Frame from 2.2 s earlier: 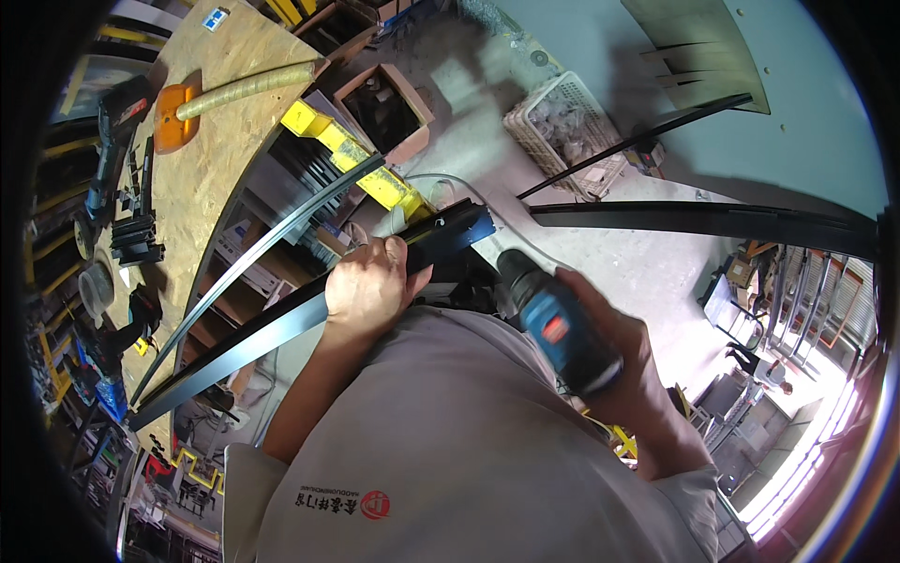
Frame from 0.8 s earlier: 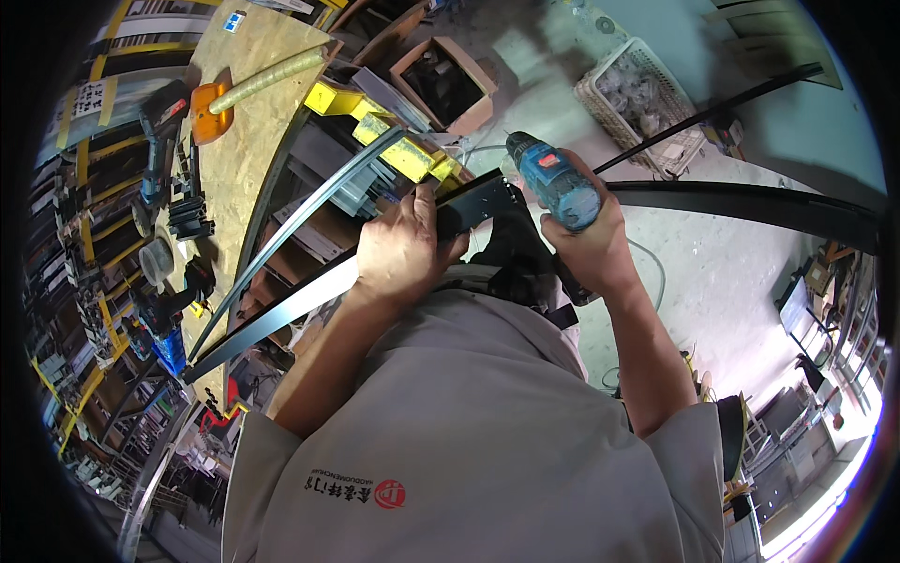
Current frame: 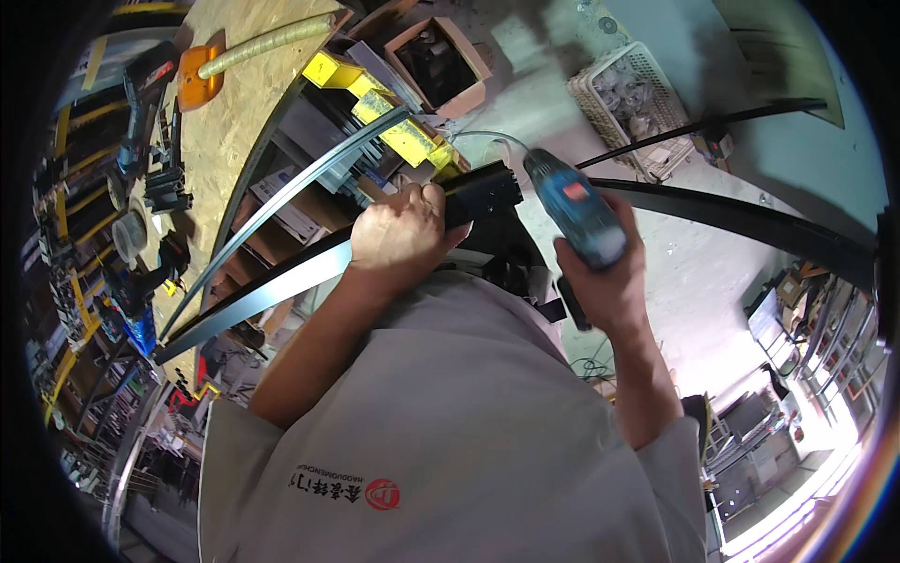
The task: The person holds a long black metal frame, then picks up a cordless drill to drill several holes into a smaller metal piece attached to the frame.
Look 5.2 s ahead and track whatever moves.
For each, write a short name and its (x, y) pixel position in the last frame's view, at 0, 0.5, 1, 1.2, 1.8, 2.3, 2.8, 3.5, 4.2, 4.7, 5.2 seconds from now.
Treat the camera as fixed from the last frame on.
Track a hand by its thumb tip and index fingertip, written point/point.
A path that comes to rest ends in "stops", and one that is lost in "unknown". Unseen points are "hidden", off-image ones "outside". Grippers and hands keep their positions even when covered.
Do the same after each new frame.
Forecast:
blue cordless drill: (577, 211) (596, 328) (574, 318) (575, 318) (568, 315) (559, 315) (555, 312) (536, 316) (525, 314) (531, 310) (549, 303)
left hand: (459, 230)/(424, 199) (469, 230)/(428, 210) (470, 235)/(428, 216) (472, 236)/(429, 217) (474, 239)/(428, 218) (469, 239)/(428, 212) (470, 239)/(429, 212) (471, 238)/(431, 217) (471, 240)/(429, 220) (475, 241)/(433, 221) (478, 238)/(436, 217)
right hand: (564, 246)/(590, 198) (573, 356)/(608, 269) (560, 346)/(583, 259) (559, 346)/(583, 259) (554, 349)/(578, 253) (549, 352)/(570, 245) (543, 354)/(562, 242) (535, 354)/(552, 244) (527, 351)/(544, 237) (535, 340)/(551, 242) (554, 326)/(585, 230)

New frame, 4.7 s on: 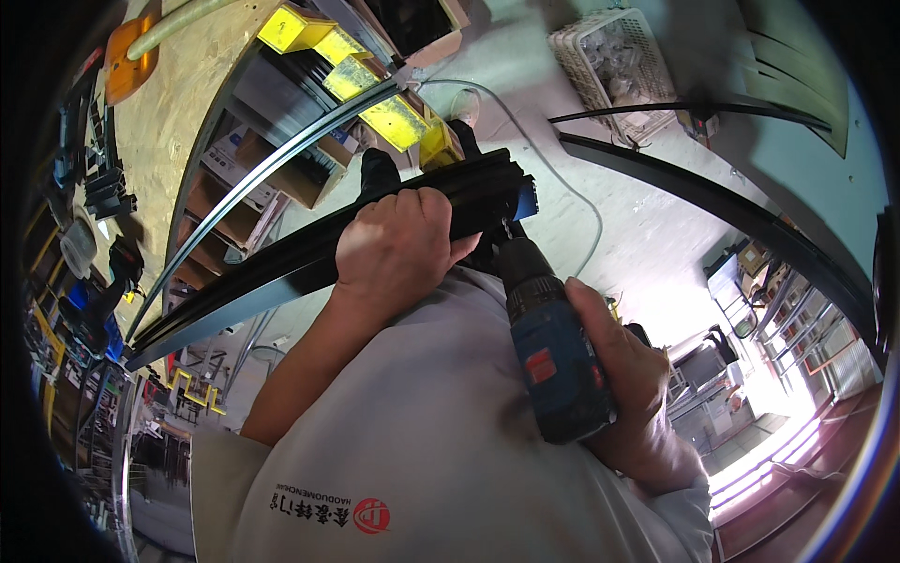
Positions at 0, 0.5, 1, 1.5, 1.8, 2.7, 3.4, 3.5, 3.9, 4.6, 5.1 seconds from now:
blue cordless drill: (551, 346) (568, 338) (576, 332) (565, 338) (562, 339) (542, 357) (544, 357) (545, 356) (544, 356) (581, 211) (577, 207)
right hand: (549, 368)/(581, 281) (566, 353)/(619, 276) (570, 352)/(615, 283) (549, 366)/(578, 271) (542, 376)/(579, 272) (550, 372)/(567, 282) (548, 368)/(574, 282) (552, 374)/(568, 285) (549, 381)/(570, 284) (557, 252)/(582, 184) (556, 248)/(583, 172)

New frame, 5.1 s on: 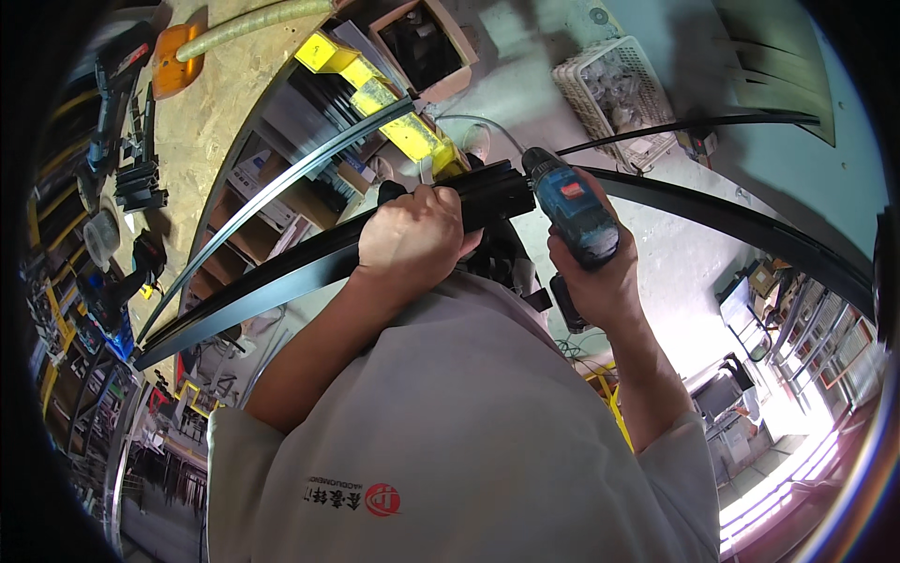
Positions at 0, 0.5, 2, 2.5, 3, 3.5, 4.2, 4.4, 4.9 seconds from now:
blue cordless drill: (572, 207) (567, 195) (460, 448) (506, 458) (539, 449) (538, 472) (521, 467) (522, 478) (516, 501)
long black metal frame: (329, 256) (318, 250) (231, 249) stops
left hand: (474, 237)/(434, 213) (480, 226)/(435, 203) (461, 404)/(500, 404) (516, 446)/(527, 432) (547, 442)/(566, 431) (538, 465)/(547, 447) (518, 443)/(520, 433) (518, 459)/(526, 454) (505, 470)/(521, 472)
right hand: (555, 246)/(575, 176) (554, 227)/(571, 167) (552, 513)/(526, 504) (556, 495)/(560, 480) (630, 488)/(611, 485) (616, 510)/(605, 504) (608, 499)/(590, 498) (611, 491)/(590, 494) (589, 516)/(564, 519)

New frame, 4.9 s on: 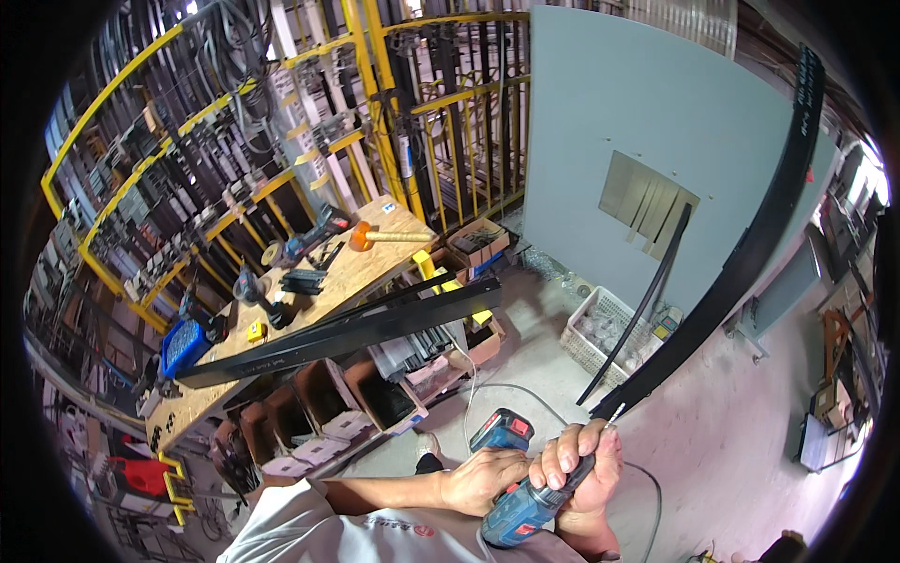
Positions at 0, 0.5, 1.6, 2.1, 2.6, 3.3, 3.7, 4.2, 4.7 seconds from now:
blue cordless drill: (529, 504) (532, 505) (537, 506) (515, 466) (542, 313) (461, 258) (468, 267) (541, 259) (515, 292)
long black metal frame: (345, 335) (345, 335) (345, 335) (345, 335) (345, 335) (375, 360) (380, 358) stops
left hand: (516, 504)/(531, 475) (520, 505)/(537, 472) (521, 512)/(537, 481) (512, 480)/(525, 455) (503, 369)/(522, 319) (462, 328)/(451, 313) (467, 325)/(452, 317) (459, 331)/(448, 313) (470, 332)/(463, 310)
right hand: (618, 430)/(587, 451) (640, 427)/(590, 440) (594, 461)/(573, 428) (562, 394)/(546, 383) (492, 323)/(524, 302) (479, 264)/(481, 242) (480, 273)/(484, 245) (537, 276)/(546, 249) (514, 307)/(520, 276)

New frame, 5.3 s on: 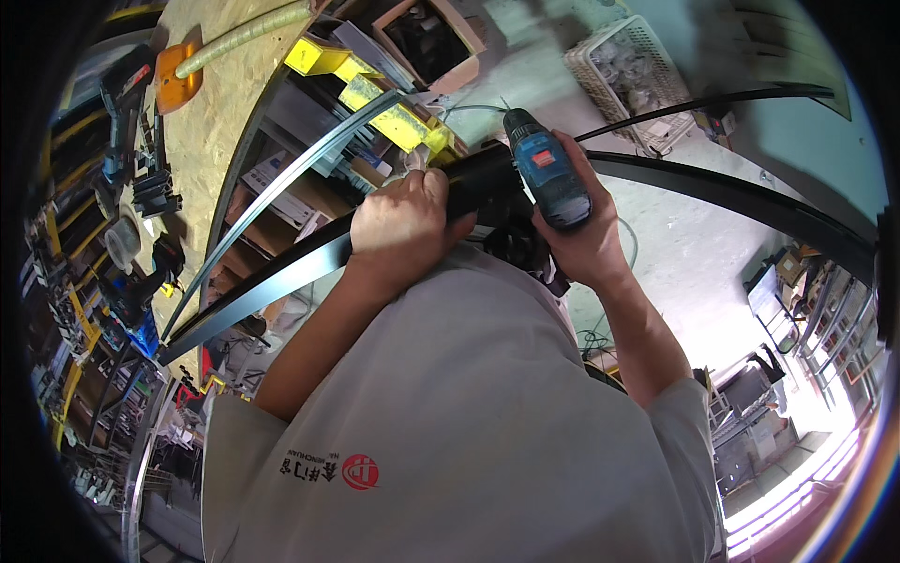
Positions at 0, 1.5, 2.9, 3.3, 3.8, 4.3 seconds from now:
blue cordless drill: (548, 172) (583, 318) (571, 320) (565, 320) (558, 321) (554, 323)
right hand: (544, 212)/(565, 132) (562, 352)/(589, 254) (554, 353)/(577, 248) (548, 370)/(571, 240) (547, 372)/(567, 238) (539, 375)/(562, 233)

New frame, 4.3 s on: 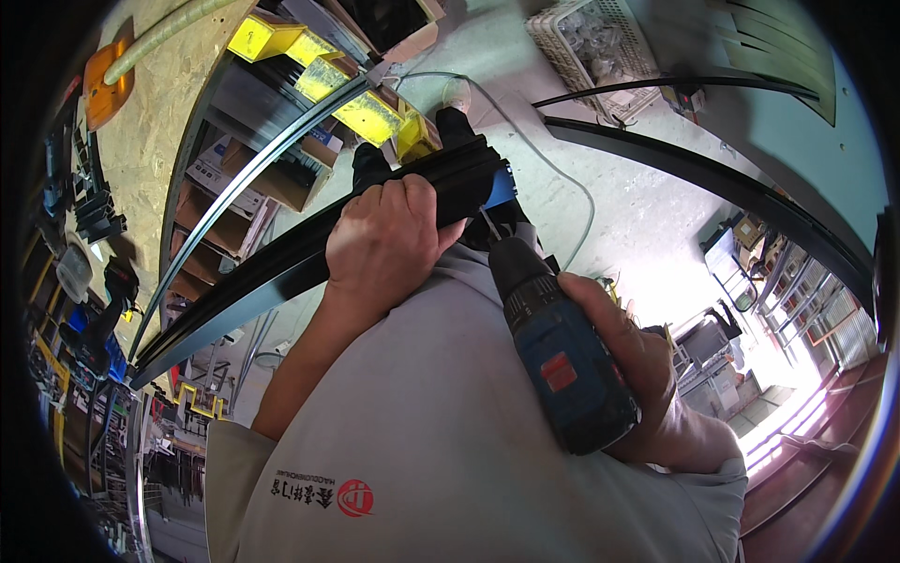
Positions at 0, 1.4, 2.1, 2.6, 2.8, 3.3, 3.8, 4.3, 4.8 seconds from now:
blue cordless drill: (564, 352) (551, 359) stops
right hand: (546, 394)/(577, 266) (546, 393)/(560, 271) (546, 394)/(558, 276) stops

